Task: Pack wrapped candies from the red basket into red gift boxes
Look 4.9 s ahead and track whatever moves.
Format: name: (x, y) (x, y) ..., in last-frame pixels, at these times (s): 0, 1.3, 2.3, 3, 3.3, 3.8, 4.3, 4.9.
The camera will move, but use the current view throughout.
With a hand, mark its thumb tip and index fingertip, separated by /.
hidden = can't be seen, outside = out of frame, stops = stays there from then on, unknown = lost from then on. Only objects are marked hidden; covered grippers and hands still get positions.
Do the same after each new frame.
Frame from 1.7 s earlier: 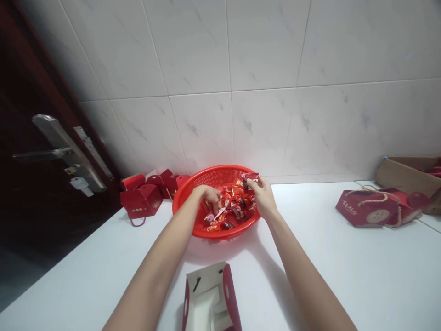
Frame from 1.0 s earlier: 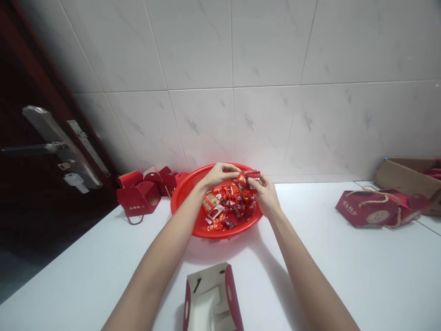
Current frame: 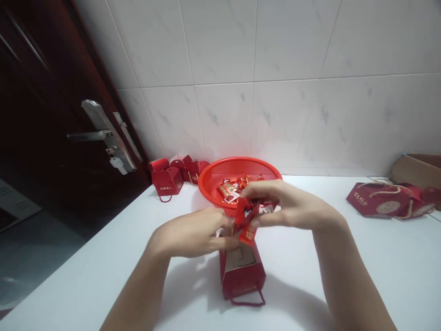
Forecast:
red gift box with cord handles: (241, 267) (242, 265) (241, 273) (251, 270) (260, 270) (261, 271) (262, 261) (270, 254)
handful of wrapped candies: (247, 221) hidden (238, 266) (247, 269) hidden hidden hidden hidden
left hand: (238, 243)/(231, 251) (215, 276)/(244, 235) (216, 258)/(237, 225) (233, 273)/(251, 246) (244, 271)/(258, 240) (253, 287)/(245, 265) (253, 267)/(253, 241) (274, 252)/(266, 232)

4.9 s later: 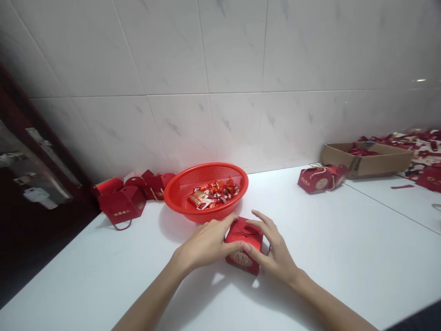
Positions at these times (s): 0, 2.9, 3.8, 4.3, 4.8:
red gift box with cord handles: (244, 246) (351, 190) stops
red gift box with cord handles: (121, 203) (121, 203) (134, 224) (143, 238) (199, 248)
left hand: (246, 243)/(239, 229) (183, 190)/(186, 188) unknown
right hand: (243, 245)/(244, 223) outside outside (174, 248)/(162, 252) (206, 257)/(220, 259)

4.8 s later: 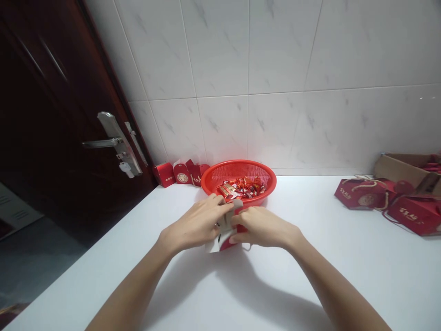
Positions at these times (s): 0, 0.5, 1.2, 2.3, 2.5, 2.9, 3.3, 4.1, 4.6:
red gift box with cord handles: (226, 228) (234, 224) (236, 233) stops
left hand: (212, 226)/(238, 213) (221, 224)/(240, 212) (222, 237)/(234, 212) (230, 216)/(235, 206) (228, 197)/(231, 195) (246, 194)/(250, 184) (244, 191)/(248, 185) (241, 184)/(241, 187) unknown
right hand: (231, 236)/(243, 241) (245, 229)/(257, 225) (253, 253)/(261, 229) (257, 190)/(262, 195) (255, 193)/(258, 195) (250, 196)/(266, 200) (249, 199)/(264, 201) stops

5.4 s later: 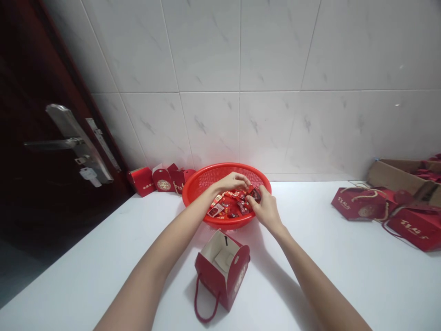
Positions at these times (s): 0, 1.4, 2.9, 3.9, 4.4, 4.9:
handful of wrapped candies: (254, 194) (254, 195) (261, 181) stops
left hand: (245, 190)/(249, 190) (246, 177)/(239, 183) (234, 196)/(241, 191) (241, 198)/(242, 191) (229, 204)/(237, 197) unknown
right hand: (249, 195)/(253, 196) (247, 196)/(248, 197) (260, 174)/(264, 175) stops

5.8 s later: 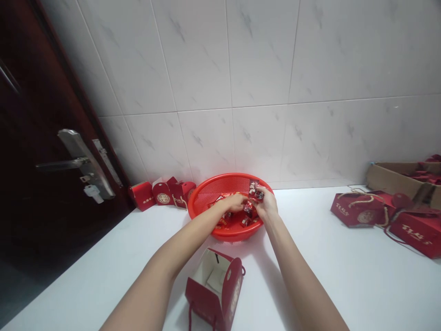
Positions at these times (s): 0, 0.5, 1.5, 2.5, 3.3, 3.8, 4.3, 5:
handful of wrapped candies: (256, 192) (255, 193) (255, 192) (253, 193) (254, 192) (254, 193) (253, 190) (221, 214)
left hand: (246, 209)/(244, 210) (248, 204)/(247, 202) (251, 217)/(253, 216) (242, 181)/(242, 184) unknown
right hand: (254, 187)/(259, 188) (254, 188)/(258, 186) (255, 186)/(258, 186) (252, 184)/(257, 184) (253, 184)/(257, 184) (249, 184)/(254, 185) (247, 185)/(251, 184) (217, 209)/(214, 202)

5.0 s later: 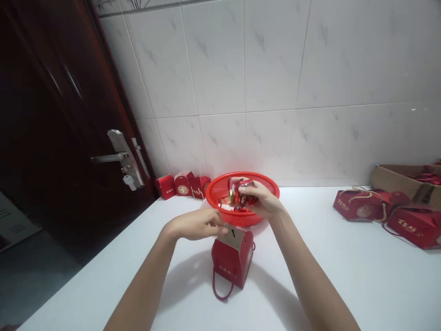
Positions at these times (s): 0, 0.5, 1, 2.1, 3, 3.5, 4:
red gift box with cord handles: (233, 257) (236, 262) (236, 264) (234, 266) (234, 265) (232, 264) (230, 263)
handful of wrapped candies: (240, 193) (228, 236) (237, 232) (235, 246) (233, 249) (233, 254) (229, 254)
left hand: (229, 234)/(218, 245) (224, 271)/(234, 247) (221, 269)/(233, 238) (219, 269)/(233, 237) (220, 269)/(231, 241) unknown
right hand: (238, 189)/(235, 185) (230, 243)/(219, 235) (242, 240)/(238, 234) (241, 247)/(231, 241) (237, 246)/(227, 244) (240, 247)/(233, 243) (240, 257)/(227, 250)

